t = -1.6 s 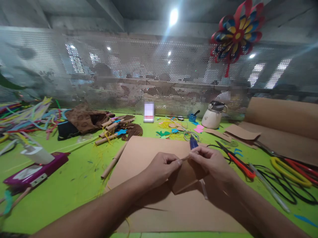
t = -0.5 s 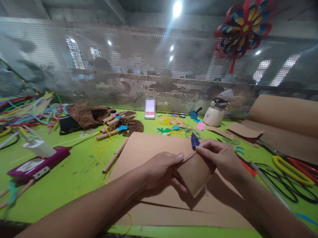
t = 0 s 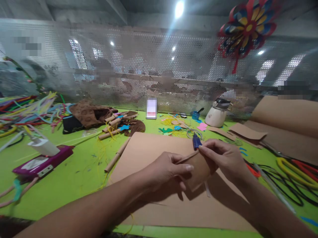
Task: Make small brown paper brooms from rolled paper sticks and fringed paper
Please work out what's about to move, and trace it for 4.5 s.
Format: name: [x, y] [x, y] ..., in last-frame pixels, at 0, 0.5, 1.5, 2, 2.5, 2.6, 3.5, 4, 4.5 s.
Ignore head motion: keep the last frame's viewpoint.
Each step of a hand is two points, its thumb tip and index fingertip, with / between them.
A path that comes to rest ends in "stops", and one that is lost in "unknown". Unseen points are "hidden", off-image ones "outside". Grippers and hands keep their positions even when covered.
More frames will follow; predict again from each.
small brown paper piece: [198, 171] [196, 163] [198, 165] [194, 177] [189, 174] [188, 173] [193, 183] [191, 184] [187, 171]
left hand: [193, 166]/[191, 172] [183, 152]/[186, 152] [185, 156]/[188, 164] [191, 161]/[188, 169] [188, 160]/[185, 166] [188, 159]/[181, 169] [188, 159]/[184, 164] [186, 159]/[182, 165] [180, 149]/[174, 155]
right hand: [200, 149]/[202, 154] [203, 147]/[205, 151] [202, 147]/[205, 152] [195, 162]/[194, 169] [194, 159]/[193, 167] [194, 160]/[193, 167] [187, 162]/[192, 168] [187, 163]/[191, 169] [194, 157]/[200, 164]

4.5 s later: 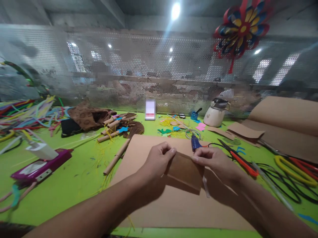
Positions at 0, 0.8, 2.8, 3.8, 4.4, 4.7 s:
small brown paper piece: [185, 172] [185, 169] [184, 178] [181, 159] [176, 169] [177, 168]
left hand: [178, 150]/[172, 156] [178, 147]/[171, 156] [182, 169]/[177, 177] [172, 151]/[170, 157] [168, 179]/[175, 180] [169, 181]/[174, 182]
right hand: [192, 158]/[198, 165] [192, 156]/[196, 163] [187, 170]/[195, 178] [194, 153]/[186, 154] [183, 178]/[180, 184] [185, 180]/[180, 183]

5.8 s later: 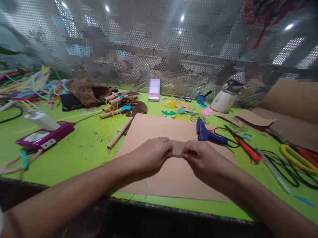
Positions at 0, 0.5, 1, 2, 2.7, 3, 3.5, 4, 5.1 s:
small brown paper piece: [177, 148] [179, 149] [179, 148] [178, 148] [178, 149] [177, 148] [178, 148] [181, 154] [173, 169]
left hand: [171, 152]/[169, 156] [169, 153]/[168, 156] [167, 152]/[167, 156] [174, 157]/[175, 160] [164, 159]/[171, 159] [160, 158]/[167, 161] [169, 155]/[166, 161] [171, 146]/[171, 152] [174, 157]/[170, 162]
right hand: [187, 155]/[185, 162] [191, 156]/[188, 158] [193, 157]/[191, 161] [191, 156]/[187, 162] [199, 163]/[190, 168] [198, 165]/[193, 171] [185, 157]/[186, 161] [190, 150]/[188, 157] [181, 164]/[183, 171]

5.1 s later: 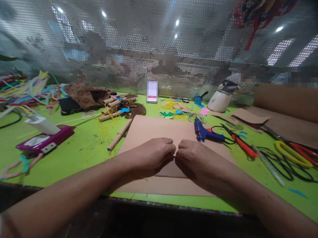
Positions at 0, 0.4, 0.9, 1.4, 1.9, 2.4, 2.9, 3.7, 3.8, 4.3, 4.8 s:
small brown paper piece: [172, 168] [174, 165] [174, 165] [176, 166] [176, 162] [174, 165] [178, 145] [178, 153] stops
left hand: [173, 156]/[170, 161] [168, 159]/[168, 160] [164, 155]/[161, 159] [166, 160]/[164, 162] [173, 148]/[162, 160] [174, 157]/[172, 161] [171, 140]/[172, 145] [170, 159]/[169, 161] [170, 158]/[168, 159] [167, 153]/[165, 157] [166, 152]/[164, 157]
right hand: [181, 163]/[182, 169] [184, 162]/[188, 171] [191, 162]/[193, 170] [190, 163]/[190, 169] [191, 164]/[192, 171] [185, 160]/[180, 158] [188, 142]/[183, 146] [184, 159]/[185, 166] [185, 159]/[186, 165] [191, 157]/[193, 166] [192, 158]/[194, 165]

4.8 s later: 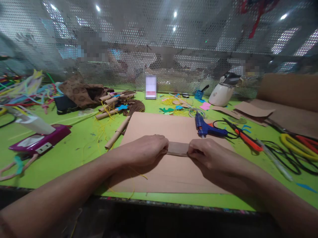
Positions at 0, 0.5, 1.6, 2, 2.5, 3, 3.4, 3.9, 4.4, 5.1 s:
small brown paper piece: [178, 149] [177, 149] [175, 149] [178, 149] [179, 149] [181, 151] [178, 150] [173, 161] stops
left hand: [165, 150]/[163, 155] [165, 150]/[162, 153] [160, 149]/[156, 154] [170, 157]/[172, 162] [171, 156]/[169, 160] [170, 156]/[167, 160] [168, 148]/[168, 152] [164, 152]/[163, 159] [162, 154]/[161, 158] [159, 155]/[160, 157]
right hand: [193, 155]/[196, 161] [194, 154]/[195, 160] [186, 158]/[184, 163] [191, 159]/[188, 163] [185, 162]/[183, 167] [196, 163]/[196, 172] [189, 151]/[188, 156] [185, 155]/[185, 162] [185, 158]/[187, 165] [188, 159]/[191, 165]

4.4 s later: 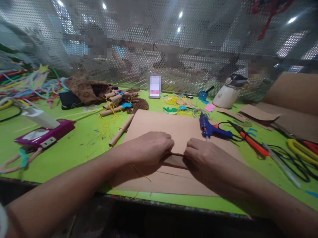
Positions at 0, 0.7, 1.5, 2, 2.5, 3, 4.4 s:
small brown paper piece: [176, 161] [176, 160] [177, 157] [181, 157] [180, 158] [181, 152] [180, 151]
left hand: [167, 154]/[165, 158] [164, 154]/[164, 156] [176, 151]/[173, 158] [184, 154]/[177, 161] [171, 153]/[167, 156] [168, 145]/[169, 150] [170, 151]/[169, 154]
right hand: [190, 158]/[192, 166] [192, 160]/[195, 166] [194, 156]/[196, 166] [186, 155]/[187, 163] [192, 157]/[197, 162] [197, 152]/[196, 156] [192, 155]/[193, 160]

